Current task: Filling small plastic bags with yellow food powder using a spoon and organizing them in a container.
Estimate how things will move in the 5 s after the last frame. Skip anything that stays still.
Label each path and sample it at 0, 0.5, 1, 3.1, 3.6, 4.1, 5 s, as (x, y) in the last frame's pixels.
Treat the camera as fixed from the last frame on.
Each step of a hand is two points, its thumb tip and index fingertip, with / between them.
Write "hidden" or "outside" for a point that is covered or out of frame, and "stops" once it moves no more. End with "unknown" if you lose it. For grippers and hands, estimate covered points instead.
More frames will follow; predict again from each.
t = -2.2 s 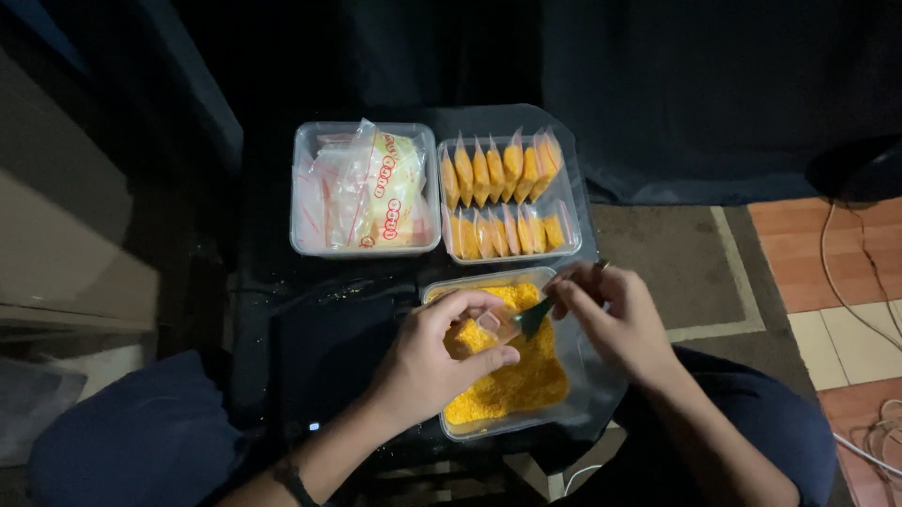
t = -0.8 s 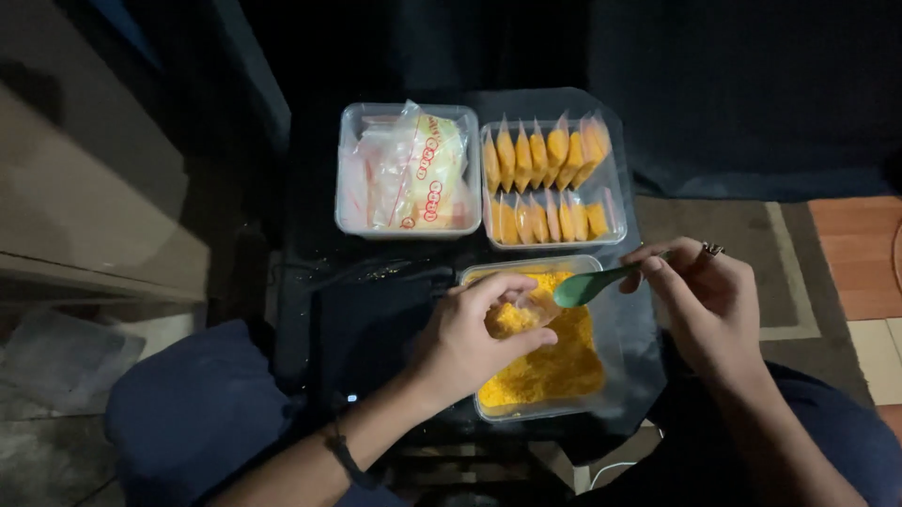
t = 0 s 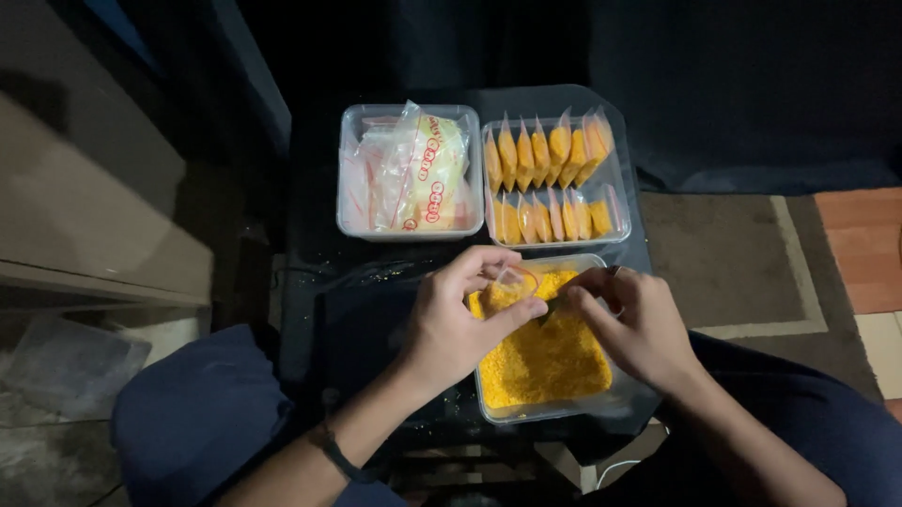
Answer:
green plastic spoon: (555, 301) (618, 261) (609, 267) hidden hidden (581, 309) (569, 285)
small clear zip bag with yellow powder: (503, 292) (524, 304) (528, 308) (646, 262) (641, 288) (525, 284) (499, 291)
left hand: (543, 309)/(523, 263) (559, 331)/(540, 280) (556, 335)/(542, 283) (715, 307)/(684, 214) (671, 307)/(649, 258) (574, 307)/(564, 261) (485, 272)/(528, 267)
right hand: (569, 295)/(562, 298) (662, 245)/(644, 253) (638, 263)/(626, 259) unknown

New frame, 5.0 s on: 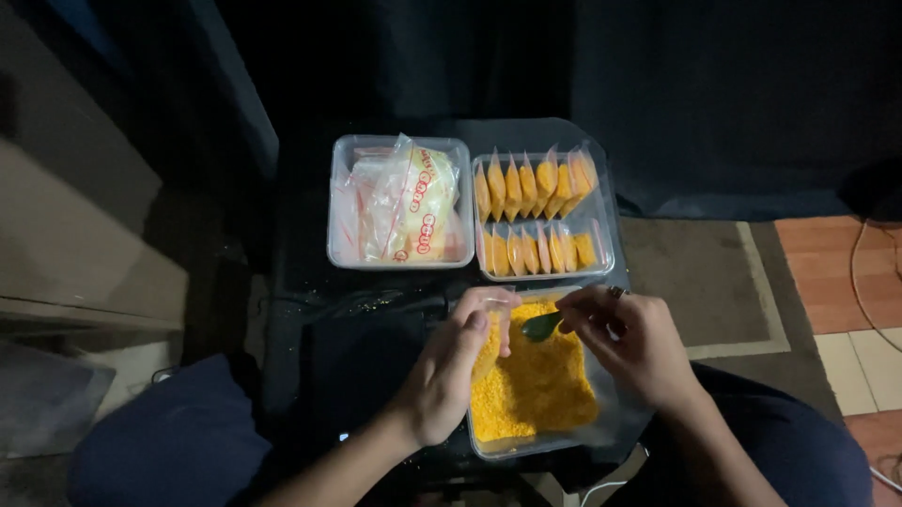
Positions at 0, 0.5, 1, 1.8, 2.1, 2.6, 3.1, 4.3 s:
green plastic spoon: (555, 320) (524, 327) (563, 312) (603, 306) (567, 341) (537, 332) (566, 327) (541, 347)
small clear zip bag with yellow powder: (489, 331) (492, 324) (497, 323) (519, 357) (512, 353) (495, 337) (503, 342) (500, 343)
left hand: (476, 314)/(517, 306) (494, 322)/(504, 310) (499, 329)/(503, 311) (547, 376)/(524, 336) (549, 369)/(524, 327) (521, 346)/(496, 318) (529, 359)/(505, 324) (528, 357)/(503, 324)
right hand: (564, 321)/(555, 312) (529, 333)/(522, 331) (579, 303)/(573, 313) (630, 291)/(618, 298) (614, 344)/(595, 343) (556, 339)/(543, 328) (588, 321)/(577, 316) (555, 340)/(546, 341)

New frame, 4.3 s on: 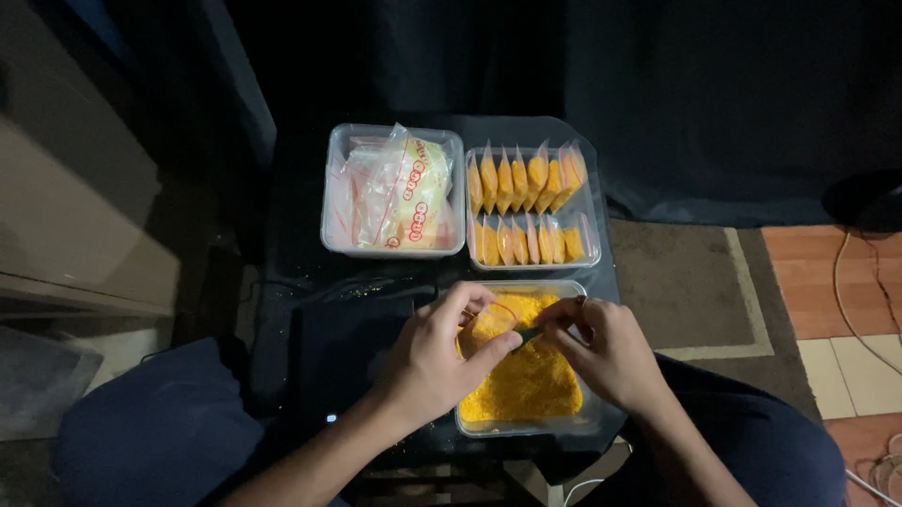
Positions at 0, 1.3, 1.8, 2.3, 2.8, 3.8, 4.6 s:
green plastic spoon: (530, 334) (530, 326) (528, 332) (566, 313) (570, 311) (577, 305) hidden
small clear zip bag with yellow powder: (489, 325) (488, 328) (498, 328) (505, 331) (497, 331) (508, 327) (488, 346)
left hand: (516, 338)/(492, 308) (512, 337)/(506, 309) (524, 346)/(515, 306) (518, 343)/(513, 314) (524, 350)/(508, 314) (523, 349)/(510, 310) (492, 390)/(493, 311)
right hand: (544, 327)/(535, 328) (547, 325)/(538, 326) (543, 331)/(532, 332) (595, 309)/(575, 306) (601, 304)/(579, 304) (624, 311)/(609, 302) (529, 333)/(514, 330)

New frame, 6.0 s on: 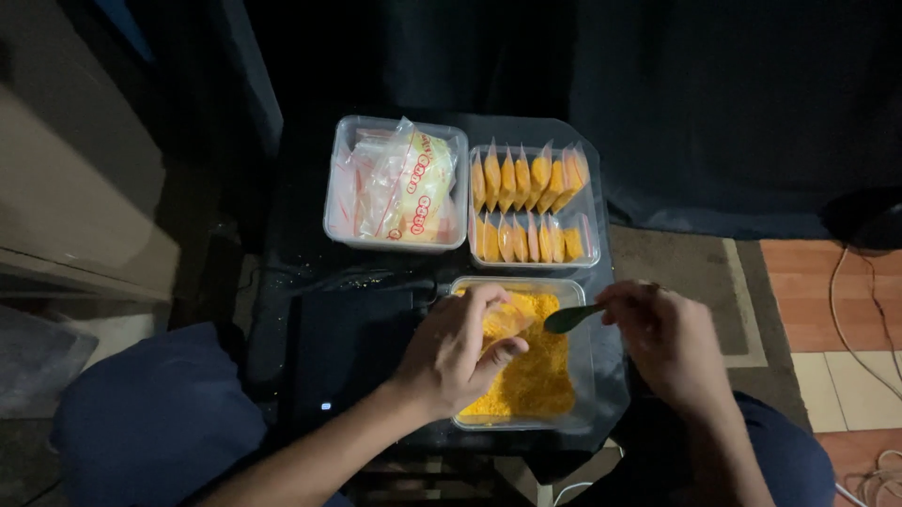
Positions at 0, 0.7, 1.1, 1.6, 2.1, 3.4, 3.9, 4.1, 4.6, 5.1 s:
green plastic spoon: (579, 313) (559, 328) (595, 305) (593, 294) (533, 333) (526, 316) (538, 342) (583, 316) (551, 317) (551, 328)
left hand: (528, 348)/(506, 298) (525, 354)/(508, 308) (533, 356)/(514, 310) (527, 355)/(509, 309) (521, 330)/(502, 296) (510, 333)/(498, 292) (512, 337)/(497, 294) (523, 350)/(509, 309) (529, 360)/(516, 313) (528, 368)/(514, 315)
right hand: (617, 304)/(598, 300) (581, 321)/(566, 320) (644, 304)/(615, 304) (642, 301)/(626, 307) (534, 333)/(531, 327) (554, 324)/(535, 314) (557, 330)/(544, 335) (623, 310)/(603, 309) (615, 329)/(593, 317) (576, 325)/(559, 323)

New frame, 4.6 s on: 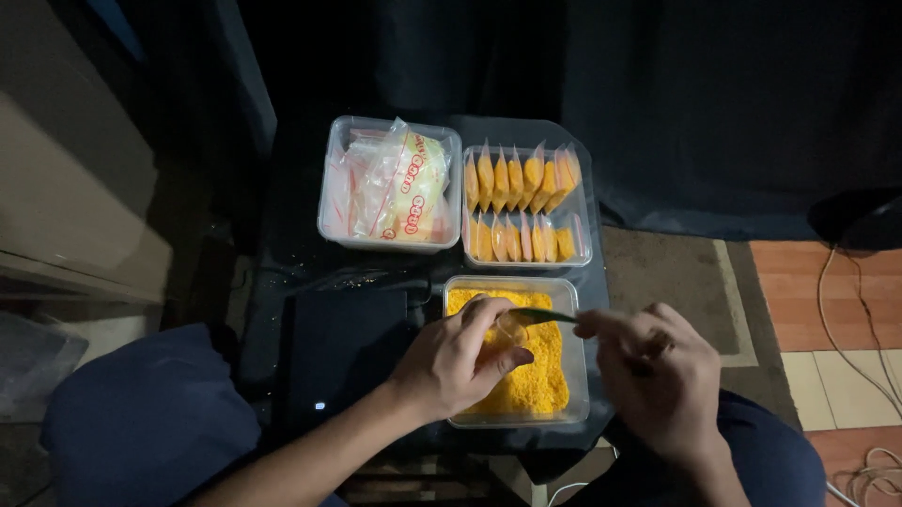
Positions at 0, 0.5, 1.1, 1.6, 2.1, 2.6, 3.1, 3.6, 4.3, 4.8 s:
green plastic spoon: (547, 317) (546, 328) (563, 333) (591, 315) (595, 302) (548, 310) stops
small clear zip bag with yellow powder: (505, 332) (505, 332) (509, 337) (518, 338) (509, 333) (497, 315) (511, 333) (521, 331) (539, 322) (523, 329)
left hand: (525, 360)/(512, 314) (524, 368)/(510, 315) (527, 369)/(511, 314) (531, 366)/(517, 319) (526, 361)/(514, 312) (515, 343)/(505, 294) (525, 357)/(516, 312) (537, 359)/(525, 315) (505, 331)/(505, 309) (525, 361)/(513, 316)
right hand: (609, 329)/(588, 317) (571, 326)/(554, 324) (593, 321)/(575, 326) (641, 309)/(611, 310) (659, 306)/(640, 306) (583, 306)/(584, 284) unknown

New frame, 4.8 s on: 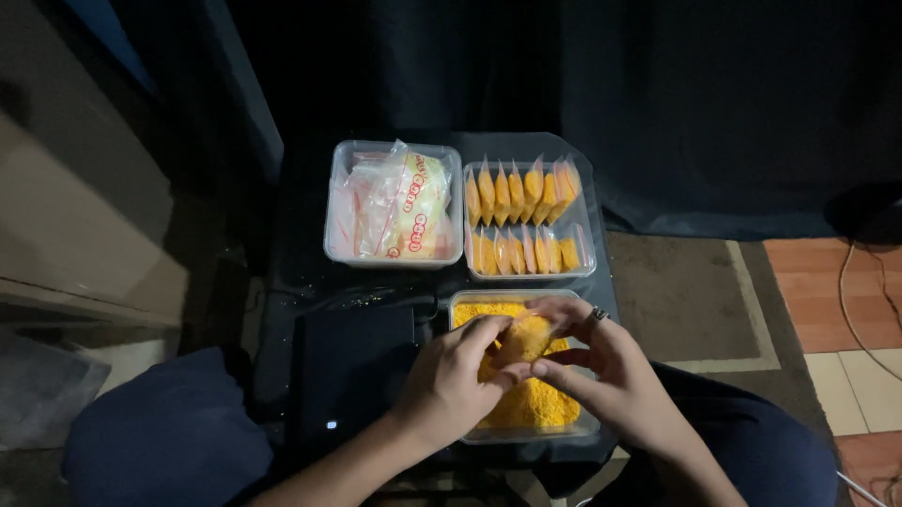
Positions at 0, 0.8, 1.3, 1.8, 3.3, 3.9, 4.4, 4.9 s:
small clear zip bag with yellow powder: (524, 341) (525, 361) (526, 367) (533, 347) (536, 356) (543, 348) (524, 344) (524, 343)
left hand: (528, 373)/(515, 328) (532, 364)/(525, 348) (528, 360)/(523, 352) (510, 349)/(517, 313) (481, 350)/(524, 325) (477, 342)/(504, 323) (507, 344)/(497, 351) (508, 339)/(505, 334)
right hand: (541, 363)/(529, 319) (532, 362)/(527, 351) (536, 365)/(531, 355) (530, 368)/(534, 357) (533, 380)/(538, 345) (541, 373)/(543, 359) (536, 358)/(520, 327) (546, 340)/(526, 327)

